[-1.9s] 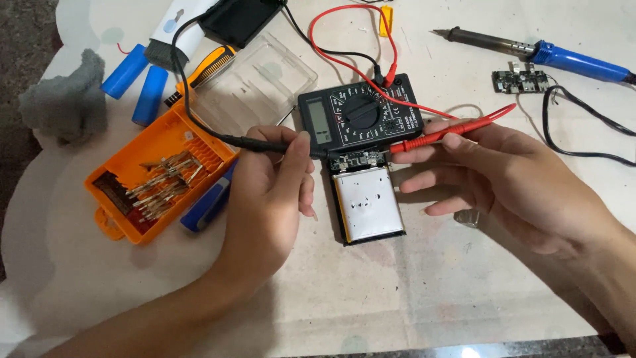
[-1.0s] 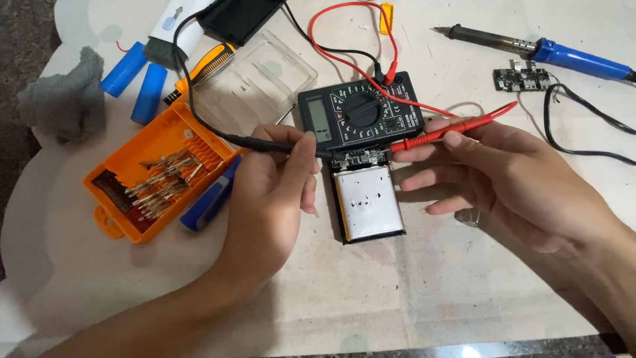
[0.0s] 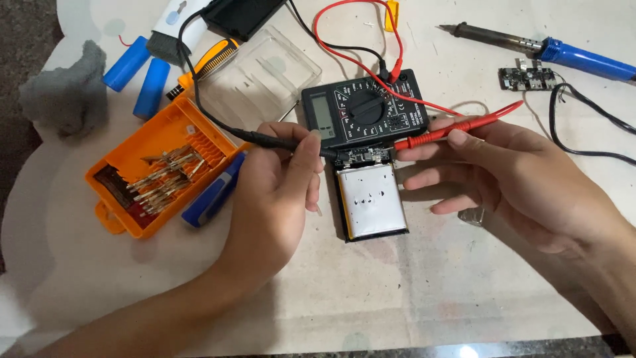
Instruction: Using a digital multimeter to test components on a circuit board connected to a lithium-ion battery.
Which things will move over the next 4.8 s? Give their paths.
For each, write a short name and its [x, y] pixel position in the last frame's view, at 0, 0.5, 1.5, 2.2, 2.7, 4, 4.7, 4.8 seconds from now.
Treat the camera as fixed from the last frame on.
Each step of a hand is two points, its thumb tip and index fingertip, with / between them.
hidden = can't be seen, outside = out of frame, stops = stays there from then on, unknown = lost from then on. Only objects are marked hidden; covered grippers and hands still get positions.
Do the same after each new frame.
left hand: [312, 141]/[318, 152] [314, 140]/[316, 152] [314, 141]/[317, 147] [314, 140]/[320, 149] [318, 141]/[323, 148] [312, 142]/[319, 143] [294, 133]/[300, 146] [296, 135]/[300, 145]

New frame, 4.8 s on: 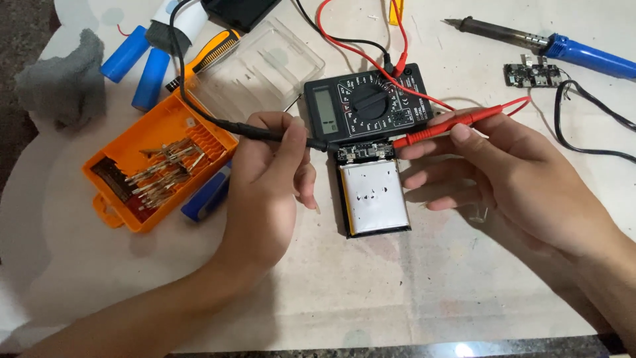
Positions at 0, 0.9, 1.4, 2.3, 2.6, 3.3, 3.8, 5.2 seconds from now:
black multimeter probe: [273, 136] [275, 136] [276, 136] [276, 135] [276, 136] [287, 120] [292, 118] [285, 122]
red multimeter probe: [448, 125] [449, 124] [450, 124] [447, 128] [448, 127] [456, 114] [459, 104] [475, 104]
left hand: [299, 128]/[303, 139] [302, 129]/[308, 140] [304, 128]/[308, 141] [306, 127]/[309, 144] [305, 127]/[309, 142] [311, 112]/[319, 131] [314, 109]/[319, 126] [311, 116]/[318, 131]
right hand: [453, 124]/[417, 143] [455, 125]/[418, 141] [453, 128]/[420, 142] [450, 132]/[416, 142] [450, 129]/[417, 145] [460, 119]/[431, 122] [457, 107]/[430, 116] [480, 88]/[430, 111]

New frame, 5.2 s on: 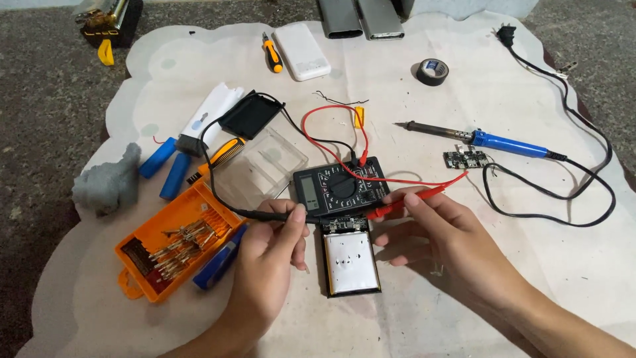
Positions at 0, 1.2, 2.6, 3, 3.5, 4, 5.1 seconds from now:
right hand: [405, 193]/[378, 206] [411, 197]/[383, 219] [413, 198]/[381, 218] [413, 197]/[381, 219] [412, 197]/[381, 220] [410, 199]/[380, 222] [411, 198]/[384, 219]

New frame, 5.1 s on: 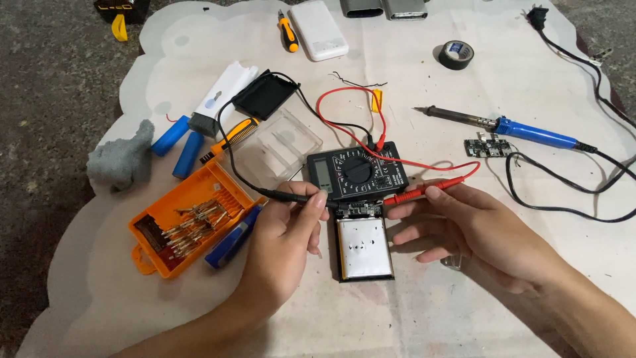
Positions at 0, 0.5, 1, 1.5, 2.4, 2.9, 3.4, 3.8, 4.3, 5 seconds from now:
red multimeter probe: [423, 191] [424, 191] [424, 191] [424, 192] [423, 191] [424, 190] [423, 191] [423, 190] [422, 189] [427, 174]
right hand: [427, 186]/[397, 207] [427, 186]/[399, 207] [427, 187]/[395, 210] [428, 187]/[397, 204] [426, 187]/[396, 203] [425, 186]/[394, 208] [426, 186]/[391, 211] [426, 186]/[393, 208] [425, 185]/[399, 205] [427, 175]/[421, 176]

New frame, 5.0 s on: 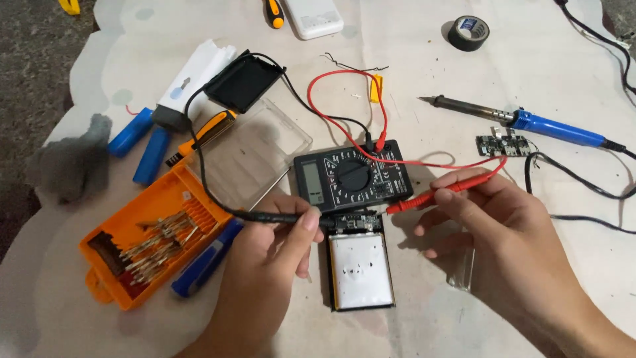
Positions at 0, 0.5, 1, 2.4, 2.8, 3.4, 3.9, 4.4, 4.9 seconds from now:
left hand: [310, 217]/[317, 222] [311, 213]/[316, 215] [309, 218]/[314, 217] [297, 209]/[302, 215] [300, 209]/[306, 217] [301, 209]/[306, 218] [301, 211]/[304, 213] [303, 211]/[316, 216] [303, 210]/[314, 218]
right hand: [438, 195]/[431, 195] [438, 190]/[421, 186] [437, 193]/[417, 191] [443, 196]/[423, 196] [441, 197]/[423, 197] [439, 198]/[417, 201] [440, 199]/[411, 211] stops

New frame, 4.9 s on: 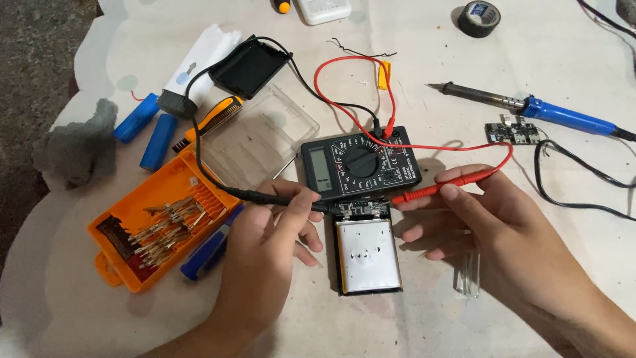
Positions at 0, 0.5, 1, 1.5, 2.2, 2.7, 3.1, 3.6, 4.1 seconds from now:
left hand: [303, 195]/[314, 203] [304, 196]/[314, 203] [299, 194]/[310, 198] stops
right hand: [445, 183]/[412, 193] [445, 183]/[420, 193] [444, 181]/[417, 195] [445, 183]/[421, 186] [443, 182]/[421, 193] [442, 181]/[418, 195] [443, 181]/[420, 196] [444, 183]/[425, 191] [444, 180]/[419, 194]

